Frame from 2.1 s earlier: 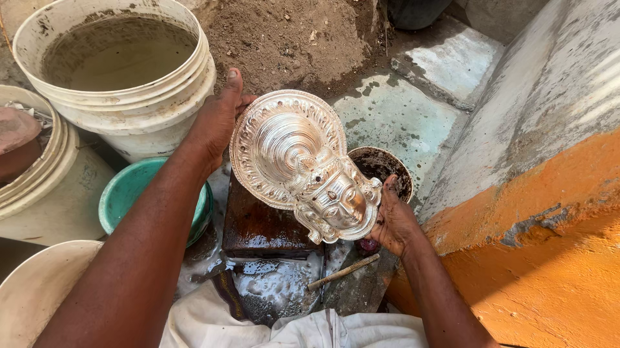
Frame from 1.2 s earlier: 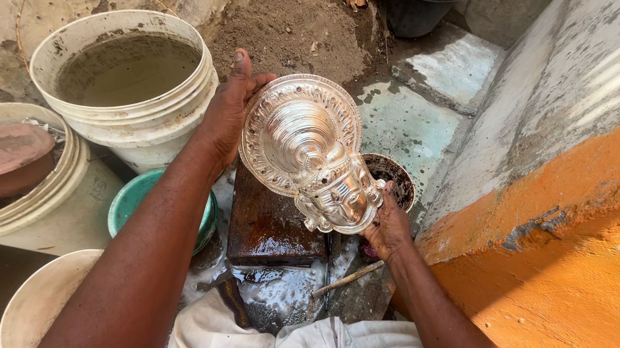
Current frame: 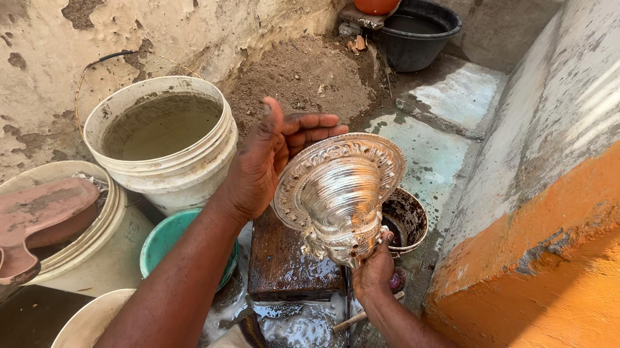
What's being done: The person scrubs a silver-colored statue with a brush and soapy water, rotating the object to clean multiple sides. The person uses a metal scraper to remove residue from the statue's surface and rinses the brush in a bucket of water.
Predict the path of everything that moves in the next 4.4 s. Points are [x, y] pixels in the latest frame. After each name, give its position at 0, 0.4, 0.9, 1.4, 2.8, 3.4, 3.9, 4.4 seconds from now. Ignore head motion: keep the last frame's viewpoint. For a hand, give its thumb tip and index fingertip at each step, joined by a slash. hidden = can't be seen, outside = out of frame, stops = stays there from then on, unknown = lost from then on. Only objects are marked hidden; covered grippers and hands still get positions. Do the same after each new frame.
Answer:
silver deity face statue: [339, 198] [357, 199] [362, 185] [336, 144] [388, 157] [379, 159] [386, 151] [369, 141]
left hand: [265, 104]/[333, 119] [282, 111]/[350, 127] [332, 141]/[341, 167] [287, 115]/[299, 151] [345, 100]/[351, 139] [374, 106]/[360, 132] [401, 95]/[369, 122] [389, 69]/[377, 76]
right hand: [384, 237]/[364, 236] [404, 233]/[379, 230] [440, 195]/[423, 196] [374, 228]/[373, 222] [382, 122]/[379, 114] [447, 171]/[442, 173] [414, 210]/[408, 203] [378, 225]/[379, 214]

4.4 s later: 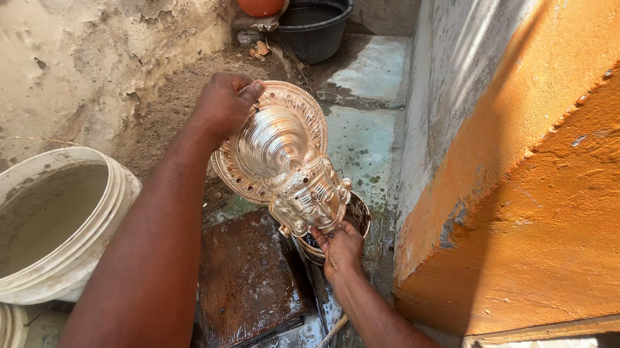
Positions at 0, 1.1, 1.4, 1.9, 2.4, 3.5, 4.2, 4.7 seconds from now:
silver deity face statue: [283, 159] [275, 189] [263, 253] [261, 318] [257, 326] [260, 323] [276, 297] [280, 301]
thin wooden-handled brush: [334, 330] [334, 330] [334, 330] [334, 330] [334, 330] [334, 330] [334, 330] [354, 333]
left hand: [260, 88]/[257, 97] [196, 175]/[198, 166] [190, 271]/[193, 263] outside outside outside [234, 335]/[231, 330] [249, 340]/[229, 331]
right hand: [332, 232]/[329, 220] [362, 212]/[358, 208] [339, 211]/[337, 203] [317, 262]/[309, 254] [294, 269]/[283, 261] [360, 253]/[357, 240] [375, 254]/[372, 228] [370, 305]/[372, 288]

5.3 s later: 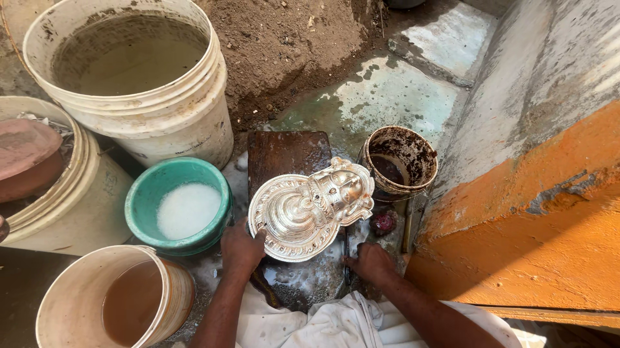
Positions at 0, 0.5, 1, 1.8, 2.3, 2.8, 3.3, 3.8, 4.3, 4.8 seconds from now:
silver deity face statue: [310, 208] [294, 215] [294, 215] [294, 215] [294, 215] [289, 220] [282, 206] [290, 212] [293, 207] [299, 216]
black-handled scrub brush: [347, 256] [366, 234] [304, 219] [116, 239] [239, 260] [272, 261] [233, 200] [235, 247] [194, 228] [214, 267]
left hand: [265, 232]/[247, 219] [215, 269]/[209, 252] outside [194, 340]/[171, 332] [208, 338]/[176, 325] [313, 243]/[266, 192] [301, 236]/[268, 197] [296, 237]/[264, 200] [281, 228]/[244, 203] [287, 233]/[249, 202]
right hand: [350, 256]/[366, 255] [384, 249]/[393, 238] [380, 236]/[386, 210] [204, 220]/[211, 223] [352, 226]/[340, 213] [345, 262]/[340, 246] [305, 228]/[308, 203] [313, 269]/[311, 238] [285, 246]/[280, 221] [306, 272]/[302, 243]

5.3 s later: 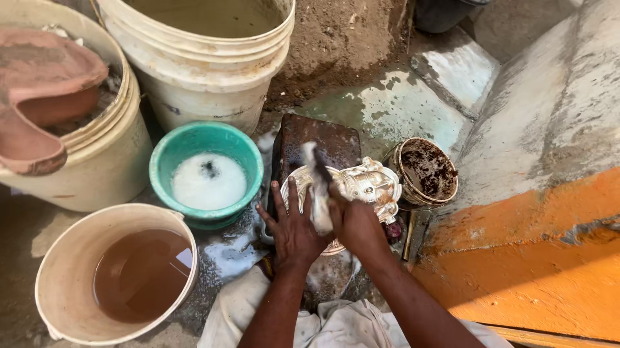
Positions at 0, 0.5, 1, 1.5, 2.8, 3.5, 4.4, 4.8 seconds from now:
silver deity face statue: [339, 198] [336, 198] [334, 209] [336, 199] [332, 196] [330, 184] [337, 199] [346, 194]
black-handled scrub brush: [323, 177] [341, 222] [405, 217] [347, 179] [346, 167] [365, 172] [416, 229] [341, 268]
left hand: [337, 236]/[306, 191] [331, 231]/[300, 195] [356, 225]/[338, 174] [355, 219]/[337, 183] [362, 216]/[334, 175] [358, 215]/[337, 172] [362, 216]/[343, 172] [360, 217]/[338, 176]
right hand: [334, 212]/[337, 221] [352, 244]/[351, 217] [406, 255]/[412, 235] [361, 233]/[366, 214] [368, 196]/[368, 190] [377, 187]/[374, 178] [424, 251]/[429, 238] [386, 245]/[387, 246]

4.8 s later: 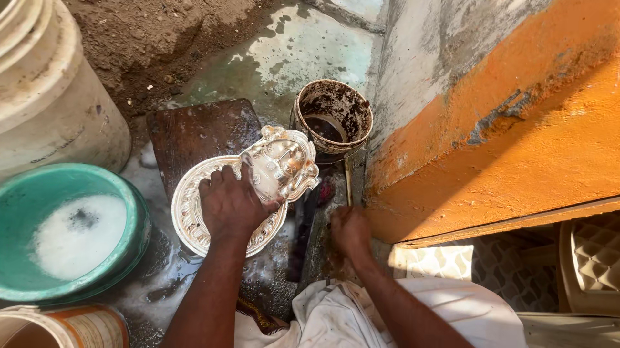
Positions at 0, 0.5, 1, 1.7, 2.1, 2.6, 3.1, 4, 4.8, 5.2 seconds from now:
thin wooden-handled brush: [348, 184] [349, 172] [289, 191] [260, 189] [245, 171] [239, 164] [241, 161] [224, 165] [239, 153] [267, 186]
left hand: [283, 204]/[243, 166] [283, 204]/[241, 161] [286, 206]/[245, 162] [269, 203]/[230, 159] [285, 209]/[245, 165] [284, 210]/[246, 166] [284, 211]/[244, 168] [285, 214]/[246, 172] [280, 203]/[243, 165] [281, 203]/[243, 159]
right hand: [335, 211]/[339, 210] [355, 190]/[360, 198] [312, 209]/[310, 192] [300, 207]/[283, 182] [293, 203]/[280, 184] [297, 195]/[286, 187] [290, 189]/[283, 170] [276, 183]/[263, 170] [289, 189]/[283, 179] [309, 208]/[292, 187]

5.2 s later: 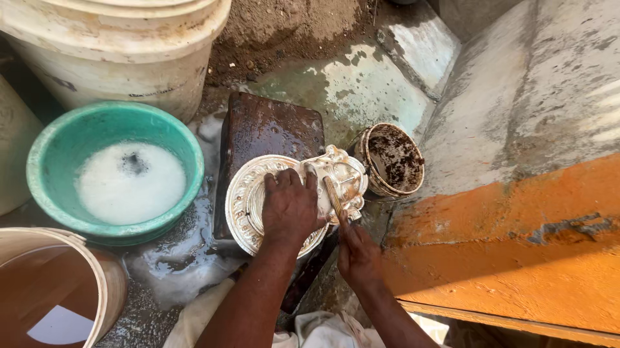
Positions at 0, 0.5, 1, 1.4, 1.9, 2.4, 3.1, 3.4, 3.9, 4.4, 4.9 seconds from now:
thin wooden-handled brush: [336, 203] [339, 222] [334, 199] [318, 184] [320, 189] [336, 211] [316, 165] [315, 163] [370, 223] [332, 207] [324, 212]
left hand: [323, 221]/[303, 167] [319, 216]/[298, 159] [325, 214]/[301, 160] [328, 222]/[302, 170] [322, 224]/[300, 172] [318, 216]/[299, 166] [326, 226]/[307, 174] [325, 225]/[303, 172] [322, 223]/[301, 167] [319, 222]/[296, 172] [315, 212]/[298, 169]
right hand: [344, 236]/[338, 210] [341, 236]/[336, 214] [337, 223]/[335, 201] [338, 243]/[335, 222] [335, 230]/[332, 206] [338, 229]/[334, 202] [334, 213]/[331, 194] [332, 208]/[327, 190] [369, 245]/[363, 225] [338, 234]/[336, 210] [326, 240]/[327, 212]

